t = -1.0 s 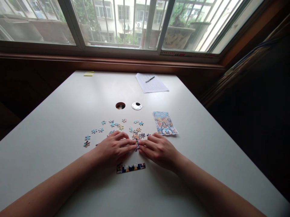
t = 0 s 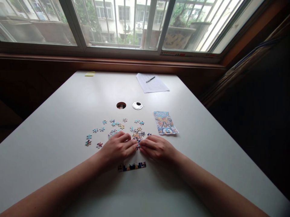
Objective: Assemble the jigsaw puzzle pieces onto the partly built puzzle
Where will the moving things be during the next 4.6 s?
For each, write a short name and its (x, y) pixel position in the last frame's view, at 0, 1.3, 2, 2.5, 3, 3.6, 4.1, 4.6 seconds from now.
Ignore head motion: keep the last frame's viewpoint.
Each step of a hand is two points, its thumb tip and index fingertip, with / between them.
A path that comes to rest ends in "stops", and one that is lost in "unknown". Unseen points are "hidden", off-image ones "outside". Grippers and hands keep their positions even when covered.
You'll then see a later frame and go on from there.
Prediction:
left hand: (136, 148)/(139, 146) (133, 147)/(138, 143) (134, 149)/(139, 146) (131, 149)/(135, 149) (135, 154)/(138, 151) (133, 150)/(134, 150) (132, 149)/(133, 148) (130, 145)/(139, 142)

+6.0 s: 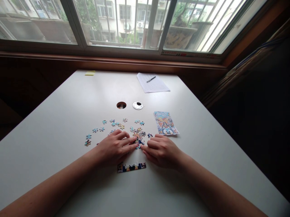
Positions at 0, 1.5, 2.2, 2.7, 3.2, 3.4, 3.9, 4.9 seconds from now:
left hand: (130, 150)/(139, 146) (121, 137)/(127, 139) (118, 134)/(124, 138) stops
right hand: (145, 152)/(142, 149) (154, 136)/(151, 138) (152, 143)/(160, 151) (148, 150)/(157, 155) stops

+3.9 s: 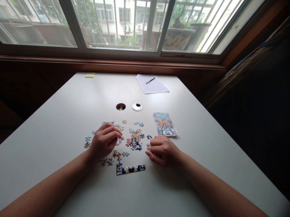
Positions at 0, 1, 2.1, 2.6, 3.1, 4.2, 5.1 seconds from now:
right hand: (148, 152)/(158, 158) (148, 152)/(158, 158) (149, 152)/(158, 157) (148, 151)/(157, 157) (149, 149)/(159, 156) (148, 152)/(157, 157) (155, 145)/(157, 153)

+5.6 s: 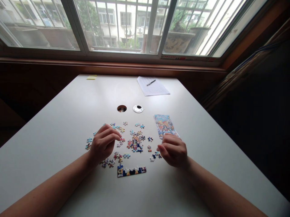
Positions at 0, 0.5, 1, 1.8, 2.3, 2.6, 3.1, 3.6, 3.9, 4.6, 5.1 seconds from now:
right hand: (160, 145)/(163, 155) (160, 145)/(163, 154) (162, 143)/(162, 152) (161, 143)/(162, 153) (162, 143)/(164, 154) (165, 144)/(165, 155) (166, 144)/(165, 156) (165, 145)/(165, 156) (160, 151)/(167, 160) (153, 168)/(164, 168) (151, 141)/(145, 139)

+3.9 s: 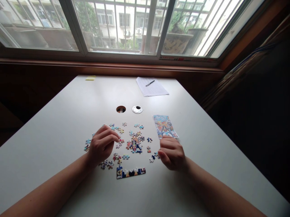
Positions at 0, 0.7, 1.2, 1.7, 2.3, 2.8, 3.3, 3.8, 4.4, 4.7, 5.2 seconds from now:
light blue puzzle piece: (141, 127) (141, 127) (141, 127) (142, 127) (145, 133) (146, 134) (146, 133) (146, 133) (141, 146) (135, 153) (135, 152)
left hand: (116, 137)/(119, 144) (116, 136)/(119, 144) (115, 137)/(119, 144) (116, 137)/(119, 145) (117, 137)/(120, 145) (117, 137)/(119, 145) (117, 137)/(120, 145) (118, 138)/(121, 146) (122, 144)/(130, 147) (125, 148)/(135, 149) (126, 150)/(135, 150)
right hand: (160, 151)/(167, 160) (152, 170)/(163, 169) (150, 142)/(145, 139) (148, 140)/(144, 128) (147, 140)/(143, 134) (153, 134)/(147, 132) (147, 136)/(146, 133) (147, 135)/(145, 132) (142, 145)/(142, 145) (137, 152)/(136, 153) (139, 151)/(136, 150)

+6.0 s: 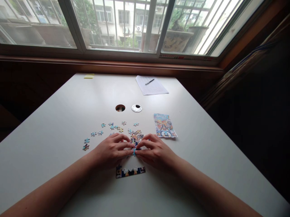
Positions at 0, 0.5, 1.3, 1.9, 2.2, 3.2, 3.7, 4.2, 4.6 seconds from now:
light blue puzzle piece: (134, 152) (134, 152) (133, 153) (130, 158) (129, 159) (130, 158) (131, 161) (131, 164) (131, 165)
assembled puzzle section with cartoon figure: (135, 142) (135, 143) (134, 145) (130, 149) (130, 150) (130, 152) (130, 155) (131, 157) (131, 157)
left hand: (127, 153)/(136, 153) (127, 153)/(135, 153) (125, 154)/(134, 154) (122, 158)/(127, 161) (121, 159)/(123, 164) (116, 155)/(122, 158) (124, 173)/(127, 168) (122, 173)/(127, 168) (125, 172)/(128, 170)
right hand: (139, 155)/(135, 155) (139, 155)/(135, 153) (140, 157)/(134, 155) (138, 164)/(131, 160) (138, 166)/(131, 162) (140, 165)/(133, 161) (141, 167)/(134, 164) (142, 167)/(134, 166) (142, 169)/(135, 168)

